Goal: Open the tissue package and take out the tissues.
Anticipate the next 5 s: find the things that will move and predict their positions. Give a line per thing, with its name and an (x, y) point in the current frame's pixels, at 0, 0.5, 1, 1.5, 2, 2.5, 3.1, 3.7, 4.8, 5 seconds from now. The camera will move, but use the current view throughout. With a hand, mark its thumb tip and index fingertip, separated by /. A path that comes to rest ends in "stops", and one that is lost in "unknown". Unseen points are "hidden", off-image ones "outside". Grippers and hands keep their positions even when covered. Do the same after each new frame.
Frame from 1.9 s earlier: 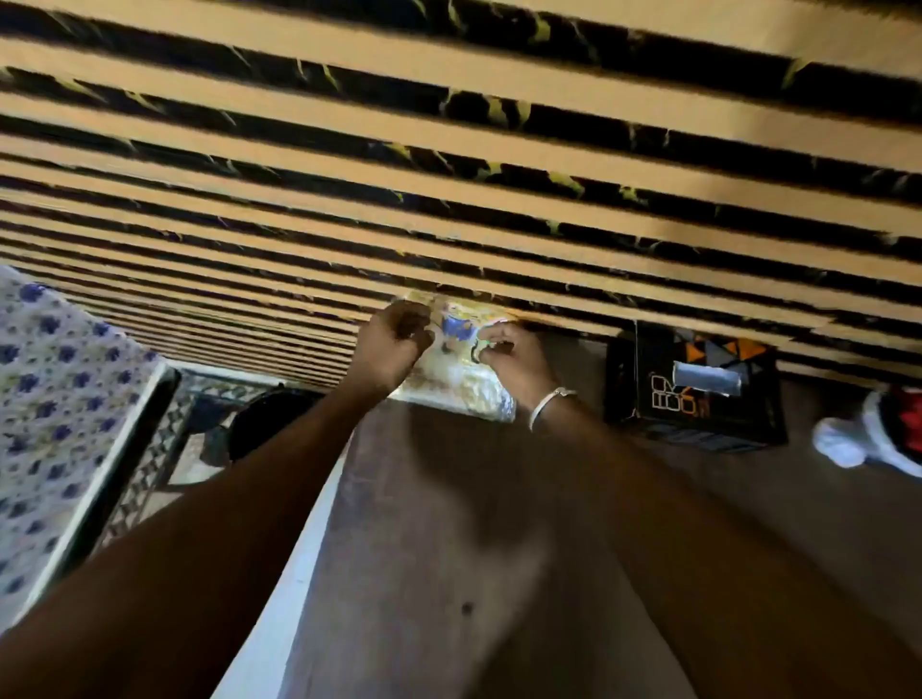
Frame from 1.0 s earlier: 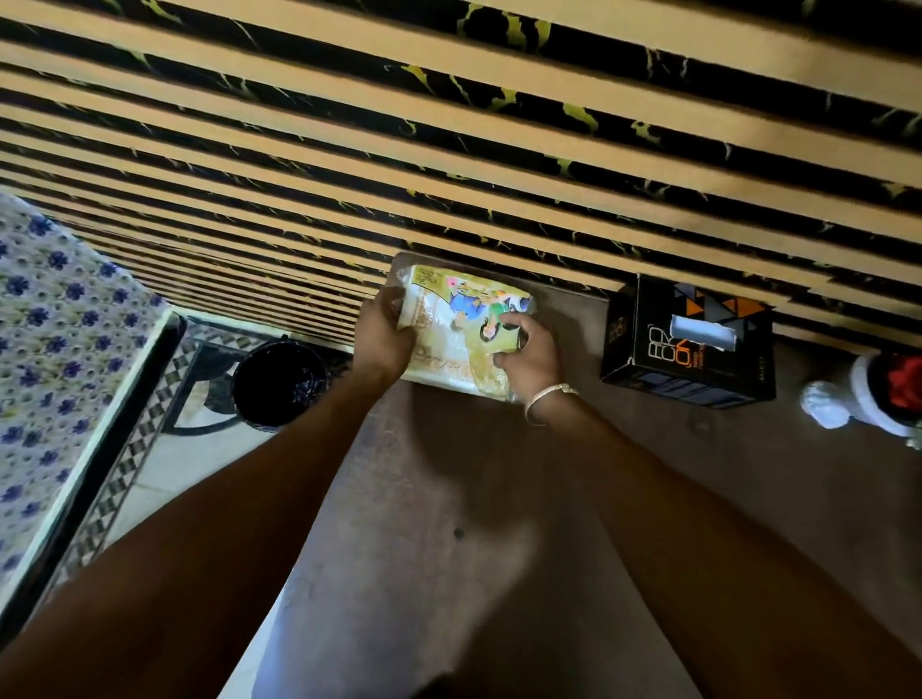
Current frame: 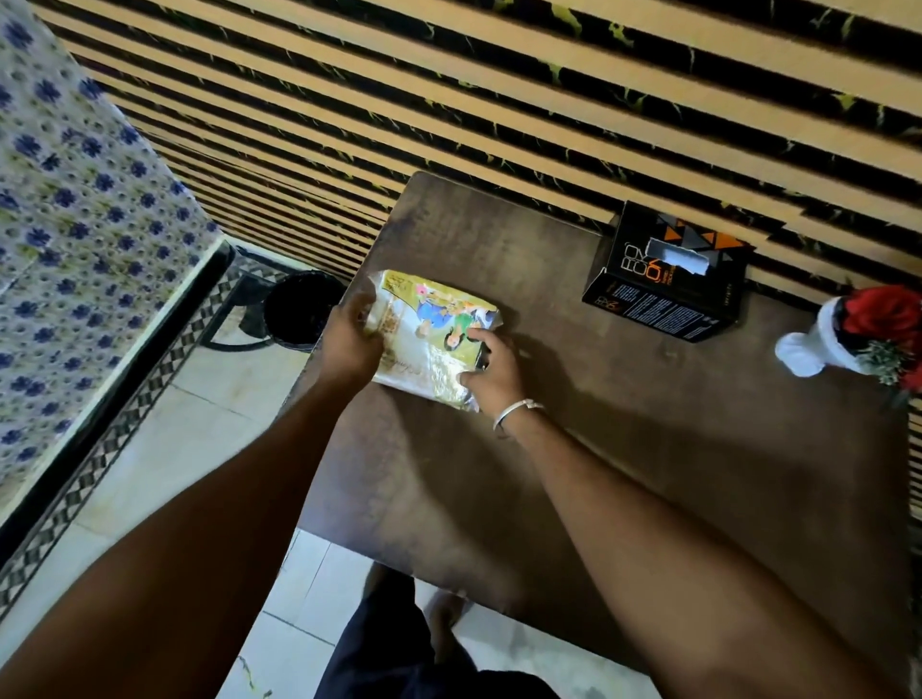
clear and yellow plastic tissue package: (429, 337) (430, 323) (426, 335) (409, 344) (406, 358) (408, 349) (403, 355) (406, 363) (476, 335) (493, 321)
stack of white tissues with orange border: hidden hidden hidden hidden hidden hidden (388, 362) (375, 361) (374, 363) (288, 337)
left hand: (375, 341)/(372, 301) (425, 359)/(406, 327) (389, 381)/(397, 380) (348, 413)/(360, 414) (372, 441)/(368, 405) (382, 419)/(390, 417) (391, 404)/(392, 400) (405, 374)/(395, 388) (372, 371)/(372, 350) (298, 361)/(288, 334)
right hand: (460, 385)/(460, 340) (428, 375)/(436, 349) (455, 369)/(436, 351) (409, 425)/(411, 418) (403, 429)/(426, 425) (407, 380)/(422, 391) (428, 321)/(445, 304) (414, 338)/(441, 332) (514, 314)/(519, 312) (538, 322)/(540, 319)

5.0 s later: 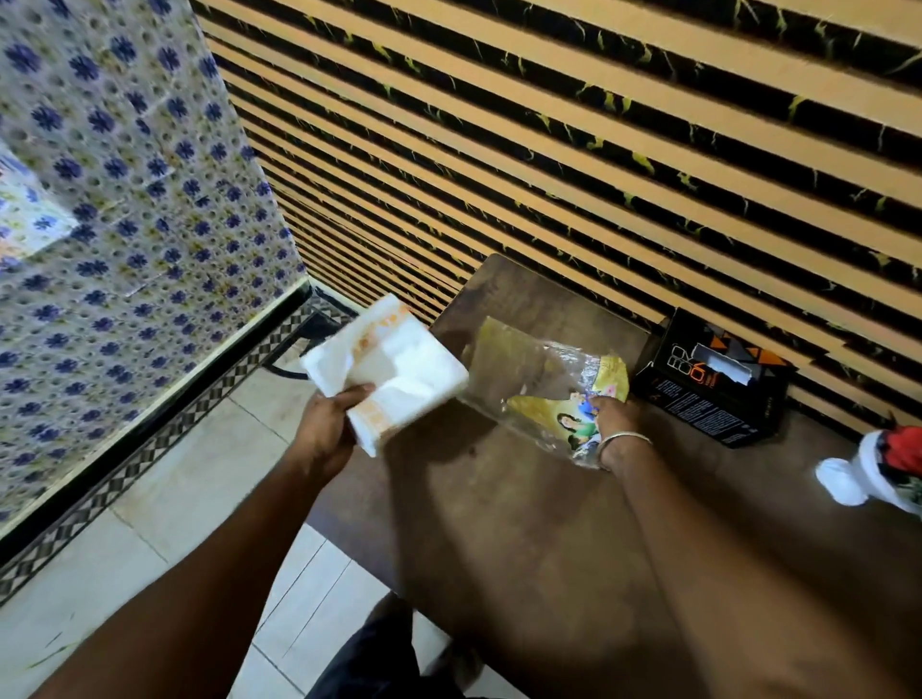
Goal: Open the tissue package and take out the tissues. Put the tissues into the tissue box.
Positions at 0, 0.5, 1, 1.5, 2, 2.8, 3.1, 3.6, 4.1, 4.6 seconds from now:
clear and yellow plastic tissue package: (545, 392) (504, 369) (502, 362) stops
stack of white tissues with orange border: (386, 370) (437, 471) (443, 469) (451, 470) (441, 466) stops
black and orange tissue box: (712, 378) (712, 378) (712, 378) (712, 378) (712, 378) (715, 375) (711, 396) (691, 501) (680, 557) (687, 563)
left hand: (377, 393)/(371, 369) (416, 470)/(428, 455) (433, 425)/(423, 417) (431, 442)/(409, 425) (498, 379)/(476, 348) (693, 350)/(673, 336) (692, 374)/(683, 365) (666, 493)/(639, 450) (652, 560)/(625, 505) (599, 578)/(605, 505)
right hand: (584, 401)/(587, 398) (546, 387)/(553, 379) (548, 404)/(578, 422) (463, 478)/(474, 484) (560, 440)/(583, 456) (751, 390)/(768, 403) (751, 424)/(758, 428) (730, 553)/(754, 548) (721, 618)/(747, 609) (605, 586)/(676, 469)

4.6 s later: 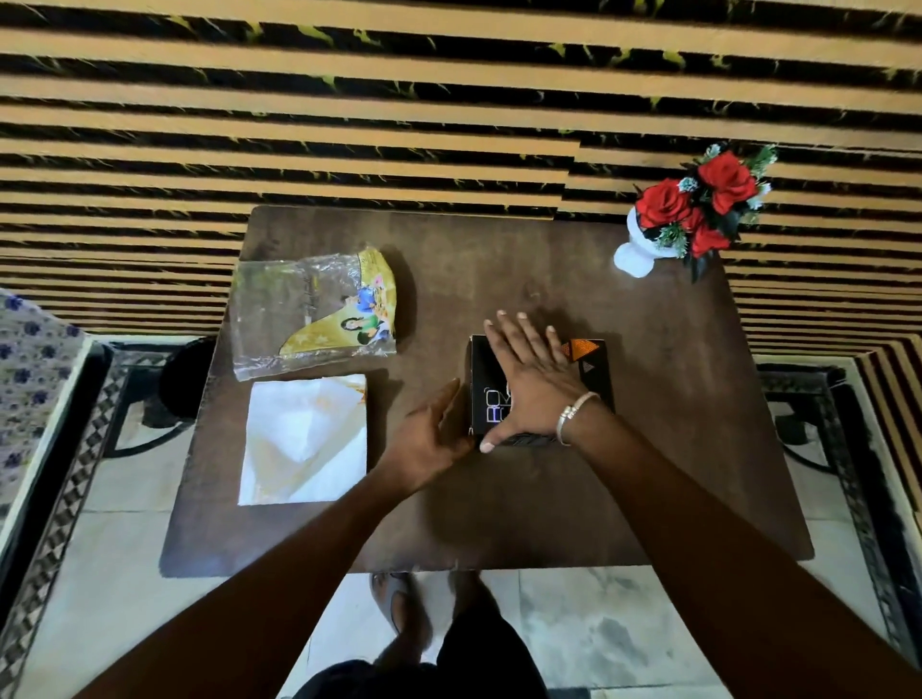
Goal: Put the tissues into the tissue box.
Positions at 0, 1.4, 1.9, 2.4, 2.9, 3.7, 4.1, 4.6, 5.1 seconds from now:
stack of white tissues with orange border: (305, 440) (305, 440) (305, 440) (305, 440) (317, 438) (326, 432) (322, 405) (436, 385) (439, 404)
left hand: (473, 445)/(456, 384) (428, 418)/(430, 399) (461, 440)/(460, 454) (469, 439)/(437, 404) (295, 447)/(243, 448) (291, 446)/(299, 431) (276, 421)/(299, 412) (388, 406)/(413, 402) (389, 420)/(404, 413)
right hand: (480, 448)/(493, 319) (467, 399)/(464, 354) (463, 436)/(467, 336) (487, 454)/(469, 344) (492, 452)/(462, 367) (494, 453)/(464, 362) (491, 455)/(467, 355) (490, 444)/(488, 320) (486, 458)/(470, 323)

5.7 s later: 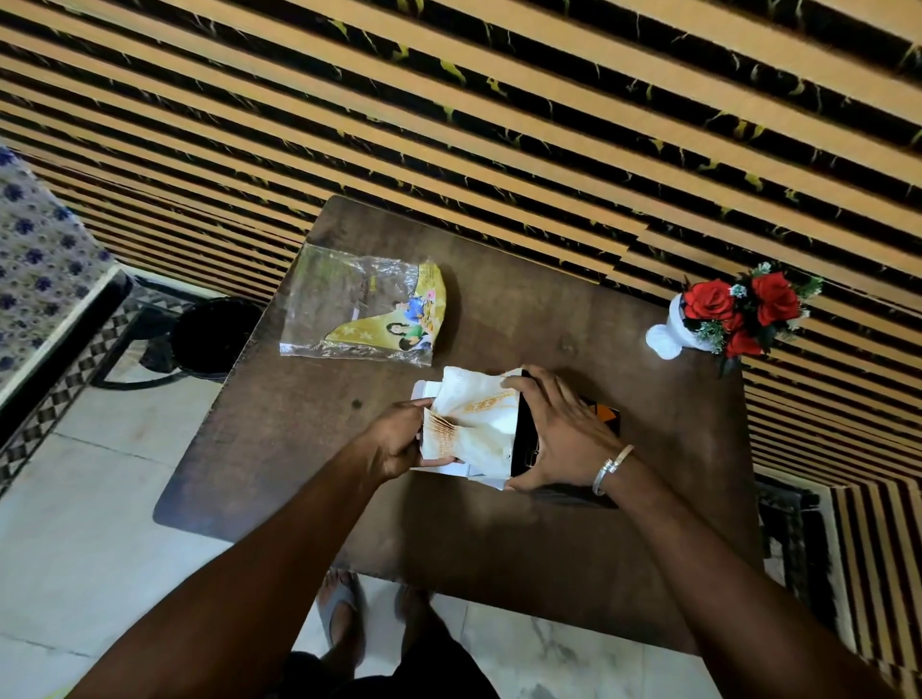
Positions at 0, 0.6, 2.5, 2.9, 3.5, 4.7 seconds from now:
black and orange tissue box: (563, 440) (543, 432) (536, 446) (530, 445) (530, 450) (536, 452)
left hand: (441, 411)/(457, 413) (482, 432)/(504, 427) unknown
right hand: (506, 486)/(506, 379) (484, 481)/(495, 397) (487, 515)/(451, 399) (503, 516)/(468, 392) (453, 496)/(460, 431) (454, 500)/(465, 407)

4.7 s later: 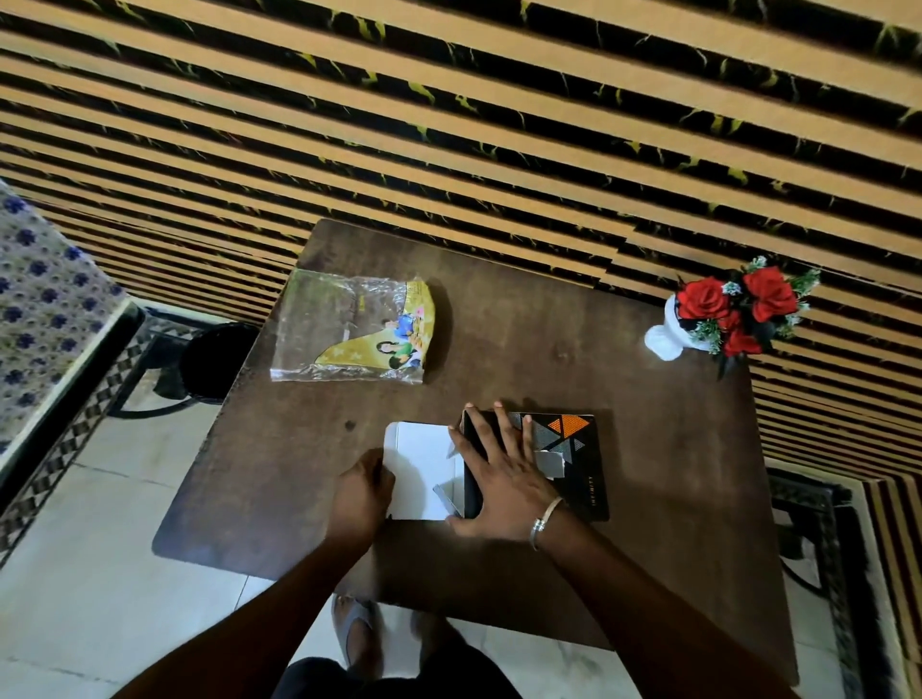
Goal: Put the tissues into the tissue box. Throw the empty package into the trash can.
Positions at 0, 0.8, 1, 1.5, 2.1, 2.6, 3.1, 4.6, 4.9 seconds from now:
clear and yellow plastic tissue package: (353, 329) (353, 329) (353, 329) (353, 329) (353, 329) (353, 329) (365, 329) outside (22, 297)
black and orange tissue box: (532, 466) (520, 462) (527, 464) (544, 392) (532, 296) (542, 289) stops
left hand: (387, 470)/(391, 459) (459, 454)/(457, 427) (481, 446)/(466, 419) (512, 370)/(494, 346) (511, 262)/(509, 252) (504, 249)/(475, 227) (351, 340)/(291, 313) outside (1, 297)/outside
right hand: (445, 521)/(454, 424) (540, 447)/(586, 409) (558, 453)/(608, 436) (593, 384)/(619, 367) (585, 280)/(593, 265) (577, 273)/(610, 233) (407, 365)/(406, 288) outside (63, 322)/(44, 297)

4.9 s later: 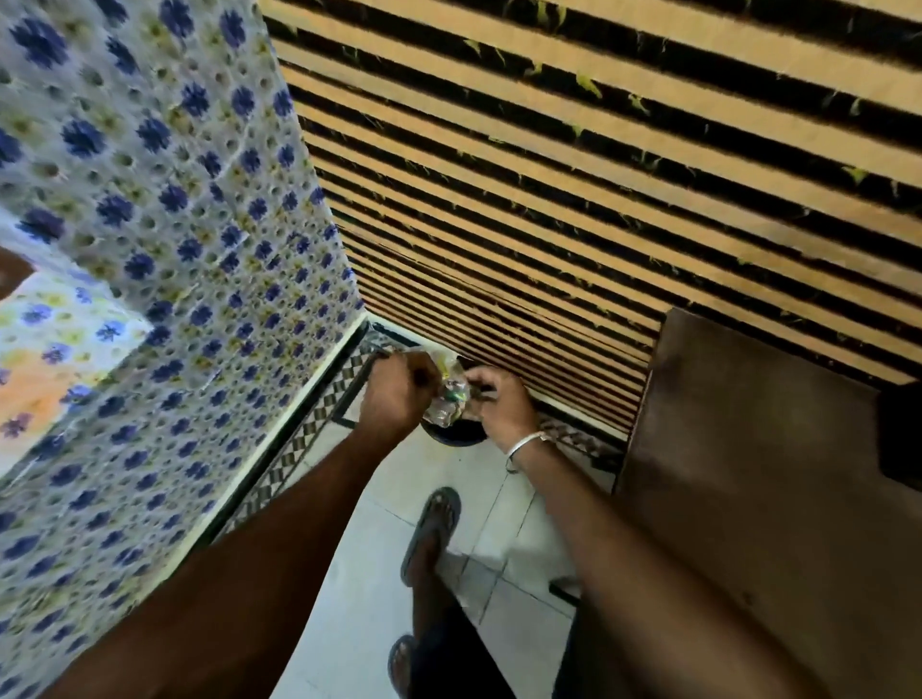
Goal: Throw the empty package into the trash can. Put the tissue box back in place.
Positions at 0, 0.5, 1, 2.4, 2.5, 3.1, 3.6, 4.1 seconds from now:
clear and yellow plastic tissue package: (448, 389) (448, 369) (455, 403) (477, 406) (477, 406) hidden hidden hidden
left hand: (432, 388)/(441, 390) (441, 370)/(446, 367) (452, 412)/(453, 407) (611, 254)/(623, 264) (684, 280)/(695, 291) outside outside unknown
right hand: (466, 414)/(456, 387) (462, 382)/(456, 368) (468, 407)/(467, 406) (656, 283)/(650, 271) (747, 321)/(741, 308) outside outside outside

